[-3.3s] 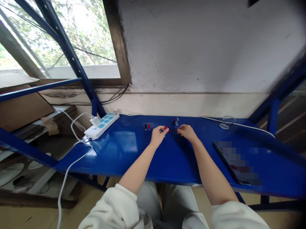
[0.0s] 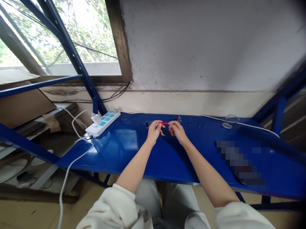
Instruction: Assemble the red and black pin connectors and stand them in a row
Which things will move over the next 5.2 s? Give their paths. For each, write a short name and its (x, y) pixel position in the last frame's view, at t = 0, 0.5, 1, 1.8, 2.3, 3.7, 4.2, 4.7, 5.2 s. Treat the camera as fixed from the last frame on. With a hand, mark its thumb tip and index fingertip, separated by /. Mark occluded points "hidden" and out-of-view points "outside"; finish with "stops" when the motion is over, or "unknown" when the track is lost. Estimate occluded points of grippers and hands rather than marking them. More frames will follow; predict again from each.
red pin connector: (165, 123) (163, 125) (172, 129) (174, 125) stops
black pin connector: (147, 125) (147, 125) (147, 125) (147, 125) (147, 125) (149, 125) (165, 126) stops
clear plastic sleeve: (169, 124) (167, 126) (181, 128) (179, 127) (179, 127) (179, 125) hidden hidden hidden
clear plastic sleeve: (147, 122) (147, 122) (147, 122) (147, 122) (147, 122) hidden hidden (168, 128) (167, 128)
left hand: (162, 123)/(162, 122) (162, 122)/(162, 122) (175, 130)/(174, 129) (176, 126)/(175, 127) (176, 126)/(175, 126) (149, 122)/(150, 121) (164, 126)/(165, 125) (162, 125)/(163, 130) (160, 122)/(162, 131)
right hand: (171, 122)/(169, 124) (167, 128)/(167, 127) (182, 130)/(182, 130) (179, 129)/(180, 129) (179, 128)/(180, 129) (169, 130)/(170, 134) (170, 124)/(170, 132) stops

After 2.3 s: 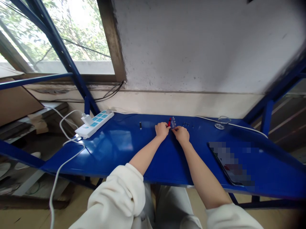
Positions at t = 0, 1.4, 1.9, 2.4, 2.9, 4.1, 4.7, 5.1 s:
black pin connector: (141, 125) (143, 126) (158, 127) (158, 129) (157, 129) (148, 123) (168, 128) (168, 129)
clear plastic sleeve: (141, 122) hidden hidden (161, 129) (161, 129) (163, 130) (174, 130) (174, 130)
left hand: (170, 127)/(169, 127) (142, 123)/(144, 122) (157, 127)/(158, 126) (155, 126)/(157, 132) (154, 123)/(155, 132) (152, 122)/(152, 123) (171, 129)/(169, 129) (170, 132)/(167, 131)
right hand: (173, 129)/(174, 130) (162, 131)/(164, 135) (163, 125)/(164, 133) (163, 126)/(163, 133) (161, 127)/(162, 133) (166, 133)/(167, 133) (175, 134)/(175, 132) (175, 133)/(174, 131)

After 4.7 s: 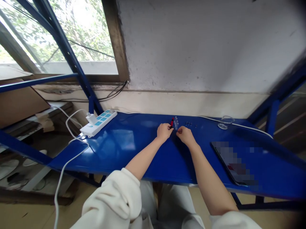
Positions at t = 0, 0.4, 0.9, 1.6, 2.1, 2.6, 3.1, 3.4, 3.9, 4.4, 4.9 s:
black pin connector: (171, 127) (171, 129) (169, 128) (168, 128) (161, 125) (162, 125) (164, 124) (167, 126) (165, 128) (164, 128) (145, 124)
clear plastic sleeve: (176, 129) (176, 130) (176, 130) (177, 129) (168, 128) (168, 128) (168, 127) (169, 128) (168, 130) hidden hidden
left hand: (173, 129)/(172, 129) (172, 131)/(170, 130) (168, 130)/(168, 127) (167, 130)/(167, 130) (157, 125)/(157, 124) (158, 126)/(159, 124) (161, 127)/(163, 120) (163, 130)/(167, 123) (163, 128)/(164, 126) (164, 128)/(163, 127) (147, 124)/(146, 124)
right hand: (178, 133)/(177, 132) (177, 133)/(176, 130) (177, 133)/(178, 132) (177, 132)/(177, 132) (168, 132)/(169, 132) (169, 133)/(170, 134) (170, 132)/(170, 132) (170, 131)/(171, 131) (168, 131)/(167, 131) (166, 131)/(166, 131) (171, 125)/(169, 121)

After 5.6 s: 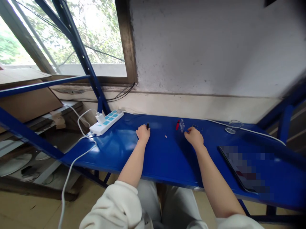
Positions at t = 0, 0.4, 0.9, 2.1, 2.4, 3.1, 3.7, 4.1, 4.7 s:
red pin connector: (177, 127) (177, 127) hidden (171, 129) (172, 128) (175, 130) (168, 126) (153, 127) (151, 126)
clear plastic sleeve: hidden hidden (182, 127) (180, 130) (174, 132) (177, 131) (166, 123) (153, 123) (151, 122)
left hand: (149, 128)/(147, 129) (159, 124)/(151, 116) (178, 133)/(179, 123) (169, 129)/(168, 129) (168, 128)/(168, 128) (173, 132)/(174, 128) (167, 124)/(167, 124) (153, 123)/(153, 124) (150, 123)/(151, 124)
right hand: (186, 132)/(188, 131) (182, 133)/(185, 133) (182, 132)/(183, 132) (179, 132)/(178, 133) (174, 133)/(175, 135) (176, 132)/(176, 133) (174, 132)/(173, 130) (173, 134)/(172, 133) (174, 133)/(172, 133)

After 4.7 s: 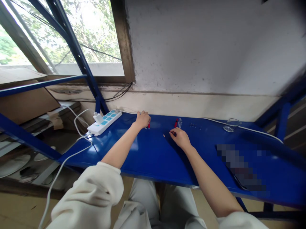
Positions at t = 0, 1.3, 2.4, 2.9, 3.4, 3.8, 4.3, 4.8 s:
red pin connector: (175, 125) (175, 125) (174, 124) (165, 127) stops
clear plastic sleeve: hidden hidden hidden (180, 125) (178, 126) (172, 125) stops
left hand: (148, 122)/(149, 123) (149, 123)/(150, 123) (173, 125)/(173, 126) (163, 126)/(163, 126) stops
right hand: (171, 133)/(170, 133) (178, 132)/(177, 132) (176, 133)/(178, 128) (175, 131)/(178, 128) (175, 132)/(176, 129) (175, 128)/(174, 128) (176, 126)/(176, 126) (177, 125)/(177, 126)

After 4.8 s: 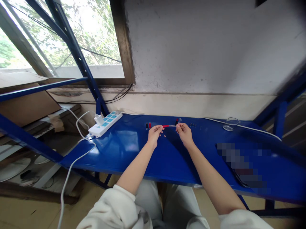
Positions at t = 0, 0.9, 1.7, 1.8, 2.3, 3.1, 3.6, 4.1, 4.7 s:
red pin connector: (166, 127) (166, 123) (154, 126) stops
black pin connector: (176, 123) (176, 123) (176, 123) (176, 123) (176, 123) (176, 123) (176, 124) (170, 128) (163, 126)
clear plastic sleeve: (172, 126) (164, 120) (154, 123) stops
clear plastic sleeve: hidden hidden hidden hidden hidden (180, 123) (180, 123) (180, 123) (174, 121)
left hand: (162, 127)/(162, 126) (165, 121)/(165, 120) (154, 123)/(154, 123) (153, 123)/(154, 123) (154, 123)/(154, 124) (173, 128)/(177, 118) (174, 124)/(175, 124) (169, 129)/(169, 129) (165, 126)/(164, 125)
right hand: (177, 125)/(177, 126) (174, 128)/(173, 126) (173, 130)/(171, 128) (173, 130)/(171, 129) (173, 130)/(171, 129) (179, 131)/(179, 127) (176, 130)/(178, 126) (174, 128)/(177, 125) (173, 128)/(173, 127)

